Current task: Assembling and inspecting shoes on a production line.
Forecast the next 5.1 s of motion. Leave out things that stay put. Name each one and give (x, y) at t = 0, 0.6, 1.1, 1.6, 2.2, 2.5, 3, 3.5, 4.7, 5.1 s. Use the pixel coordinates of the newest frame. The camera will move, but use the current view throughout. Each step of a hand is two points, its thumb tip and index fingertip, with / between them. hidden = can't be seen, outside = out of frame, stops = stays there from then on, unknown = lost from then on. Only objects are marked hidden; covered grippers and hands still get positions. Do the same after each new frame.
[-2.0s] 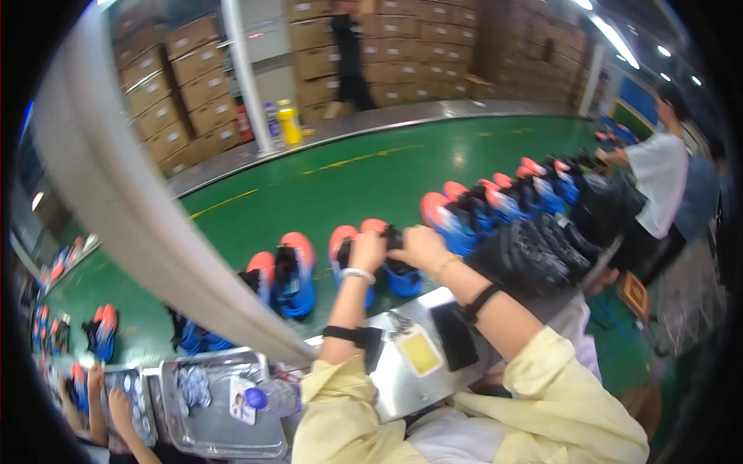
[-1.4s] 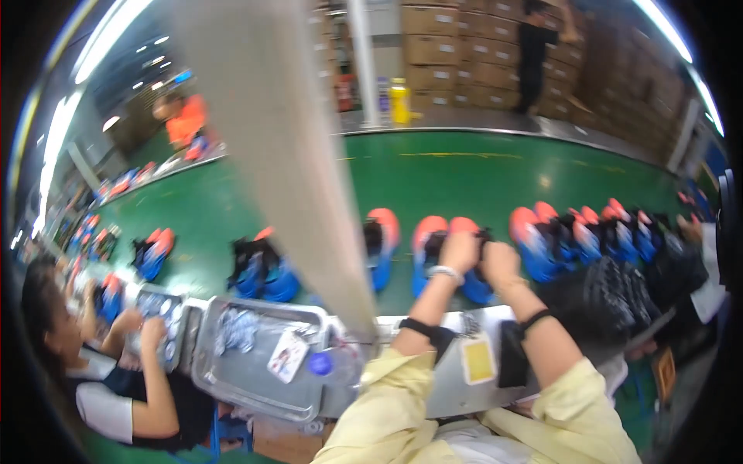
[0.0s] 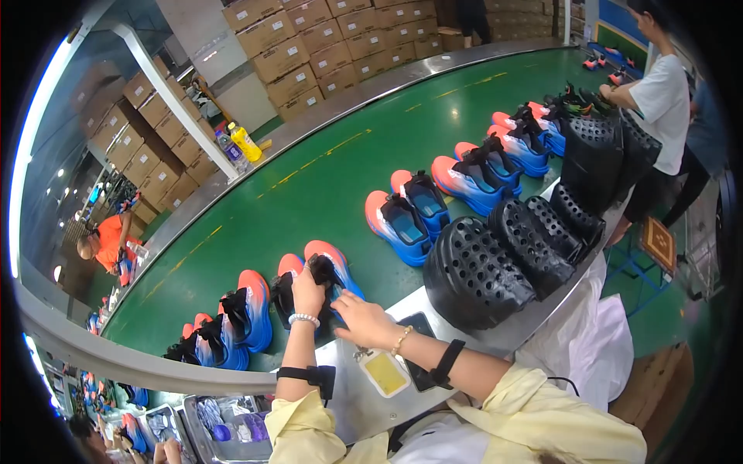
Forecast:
blue and coral sneaker: (337, 276) (316, 280) (294, 294) stops
blue and coral sneaker: (397, 229) (397, 229) (393, 235) (369, 262) (363, 271) (357, 264) (362, 268) (355, 267) (329, 284) (329, 284)
blue and coral sneaker: (421, 203) (421, 203) (421, 203) (421, 203) (421, 203) (421, 203) (421, 203) (421, 203) (388, 230) (379, 249)
black perforated shoe insert: hidden (472, 261) (483, 262) (396, 278) (362, 246) (362, 245) hidden hidden hidden hidden
black perforated shoe insert: hidden hidden hidden hidden hidden hidden (521, 236) (528, 236) (581, 244) (384, 274)
left hand: (332, 286)/(314, 259) (311, 273)/(294, 251) (412, 260)/(401, 250) (365, 246)/(354, 235) (351, 240)/(347, 251) (351, 248)/(352, 257) (328, 250)/(331, 245) (358, 264)/(343, 243) (409, 246)/(399, 236) (362, 251)/(346, 228)
right hand: (340, 329)/(338, 306) (359, 353)/(356, 320) (489, 299)/(532, 280) (403, 311)/(447, 287) (364, 262)/(375, 250) (361, 249)/(366, 255) (330, 299)/(335, 261) (545, 265)/(558, 230) (593, 309)/(621, 262) (397, 324)/(420, 297)

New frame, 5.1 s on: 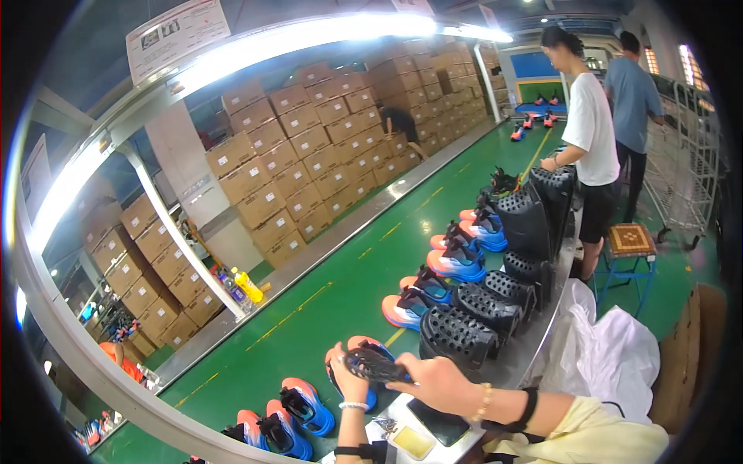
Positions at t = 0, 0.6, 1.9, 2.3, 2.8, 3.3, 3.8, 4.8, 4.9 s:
blue and coral sneaker: (374, 357) (368, 371) (363, 376) (365, 373) (364, 372) (328, 385) stops
blue and coral sneaker: (412, 311) (412, 311) (412, 311) (412, 311) (412, 311) (412, 311) (372, 357) (366, 369) (363, 370)
black perforated shoe insert: (378, 367) (361, 362) hidden hidden hidden hidden hidden hidden hidden
black perforated shoe insert: hidden hidden hidden hidden (460, 345) (461, 339) (462, 309) (373, 355) (369, 356)
left hand: (360, 361)/(343, 345) (356, 358)/(352, 357) (356, 368)/(347, 362) (365, 375)/(347, 363) (355, 384)/(339, 369) (389, 343)/(378, 328) (387, 370)/(380, 366) (360, 350)/(355, 359) (357, 353)/(352, 359)
right hand: (392, 388)/(404, 367) (362, 378)/(370, 366) (378, 396)/(376, 384) (378, 410)/(373, 391) (377, 412)/(369, 390) (475, 353)/(496, 327) (459, 342)/(488, 311) (370, 371)/(376, 364) (363, 363)/(370, 364)

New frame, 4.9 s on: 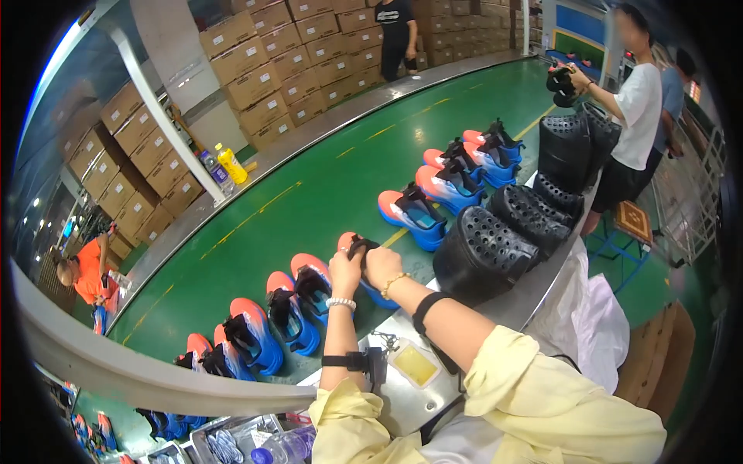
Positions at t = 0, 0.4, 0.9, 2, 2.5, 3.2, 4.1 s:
blue and coral sneaker: (368, 269) (350, 269) (352, 278) hidden hidden hidden hidden
blue and coral sneaker: (412, 218) (412, 218) (412, 218) (412, 218) (412, 218) (441, 205) (382, 233)
black perforated shoe insert: hidden (520, 217) (520, 217) (570, 217) (598, 222) (584, 223) (579, 224)
left hand: (361, 247)/(352, 254) (339, 261)/(338, 259) (349, 283)/(338, 263) (338, 257)/(317, 253) (389, 250)/(395, 242) (439, 212)/(454, 200) (395, 253)/(393, 241)
right hand: (365, 261)/(372, 263) (352, 277)/(354, 274) (543, 235)/(549, 209) (584, 255)/(599, 216) (604, 246)/(615, 226) (590, 243)/(599, 223) (584, 248)/(595, 223)

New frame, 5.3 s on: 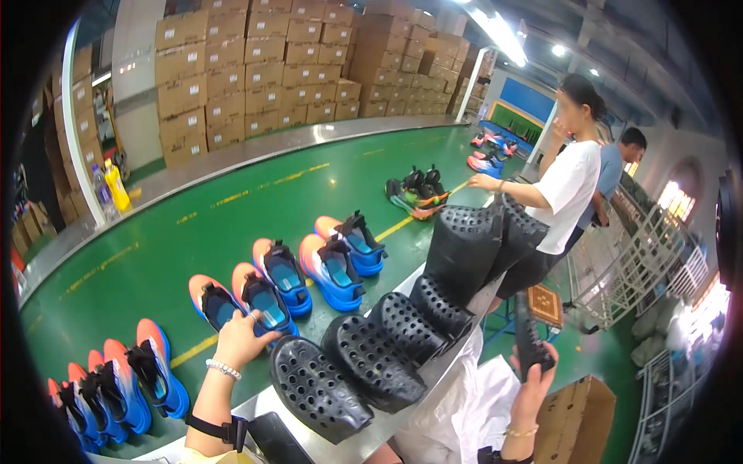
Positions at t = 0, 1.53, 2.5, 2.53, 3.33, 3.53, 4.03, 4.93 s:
blue and coral sneaker: (218, 306) (200, 366) (187, 379) (190, 378) (172, 363) (174, 364) (181, 371) hidden
blue and coral sneaker: (262, 299) (262, 299) (262, 299) (262, 299) (262, 299) (262, 299) (262, 299) (203, 351)
black perforated shoe insert: (529, 336) (208, 406) (186, 370) (191, 368) hidden hidden hidden hidden
left hand: (278, 337)/(259, 318) (191, 346)/(186, 335) (180, 344)/(181, 338) (183, 343)/(185, 339) (174, 357)/(179, 353) (162, 349)/(169, 351) (177, 370)/(161, 352) (223, 366)/(213, 340)
right hand: (536, 363)/(545, 345) (214, 424)/(218, 384) (186, 380)/(201, 354) (189, 374)/(203, 350) (176, 358)/(182, 360) (169, 375)/(176, 375) (176, 421)/(179, 409) outside

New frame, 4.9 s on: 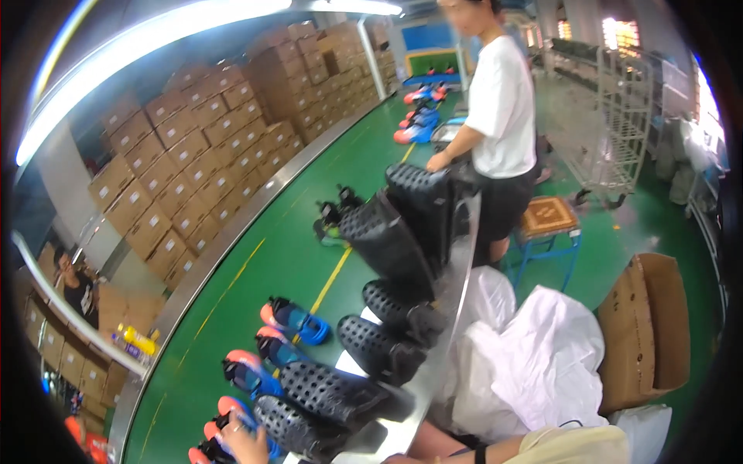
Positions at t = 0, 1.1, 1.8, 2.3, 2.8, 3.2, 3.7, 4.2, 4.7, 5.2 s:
blue and coral sneaker: (246, 423) hidden hidden (253, 432) (242, 442) (237, 451) (237, 452) (222, 450) (235, 449) (226, 451)
black perforated shoe insert: (293, 427) (293, 427) (293, 427) (287, 429) (260, 438) (241, 457) (235, 430) hidden hidden hidden
black perforated shoe insert: hidden hidden hidden hidden hidden hidden hidden (275, 433) (318, 390) (320, 384)
left hand: (250, 429)/(233, 413) (251, 397)/(250, 398) (252, 423)/(251, 421) (212, 427)/(217, 430) (226, 427)/(226, 424) (216, 429)/(226, 434) (218, 436)/(225, 435) (203, 434)/(207, 428) (243, 451)/(225, 442) (223, 454)/(202, 441)
right hand: outside outside outside (305, 458)/(321, 429) outside/(306, 451) (236, 461)/(250, 446) (230, 436)/(239, 436) outside (340, 416)/(336, 375) (343, 418)/(346, 377)

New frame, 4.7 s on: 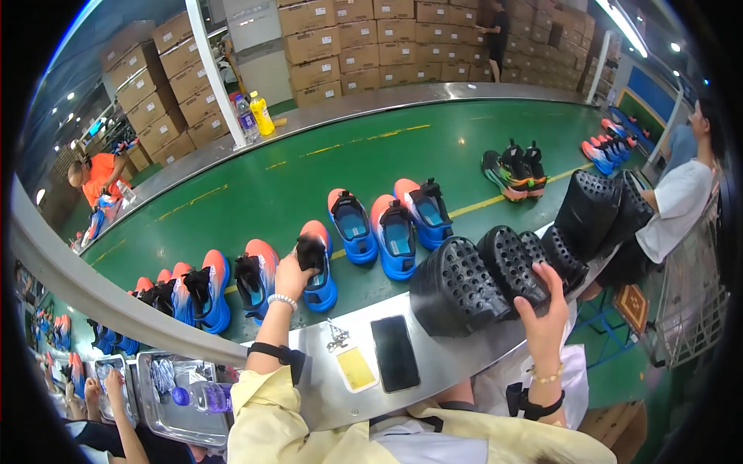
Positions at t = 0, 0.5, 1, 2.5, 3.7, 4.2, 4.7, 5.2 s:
blue and coral sneaker: (316, 267) (306, 263) (273, 274) stops
blue and coral sneaker: (352, 226) (352, 226) (334, 239) (327, 263) (297, 257) stops
blue and coral sneaker: (394, 235) (394, 235) (394, 235) (394, 235) (360, 247) (356, 257) (355, 258) (346, 259)
black perforated shoe insert: (515, 267) (518, 264) (558, 258) (331, 253) hidden hidden hidden hidden
black perforated shoe insert: (470, 280) (470, 280) (470, 280) (470, 280) (474, 279) (470, 265) (367, 278) (347, 244)
left hand: (315, 274)/(303, 253) (291, 263)/(281, 239) (339, 262)/(331, 253) (339, 300)/(325, 284) (360, 280)/(352, 259) (350, 243)/(337, 223) (345, 235)/(343, 237) (341, 237)/(340, 245)
right hand: (517, 299)/(543, 265) (513, 303)/(544, 272) (548, 300)/(581, 265) (329, 271)/(337, 264) (478, 307)/(513, 307) (475, 308)/(523, 292) (363, 273)/(394, 267) (350, 256)/(353, 259)

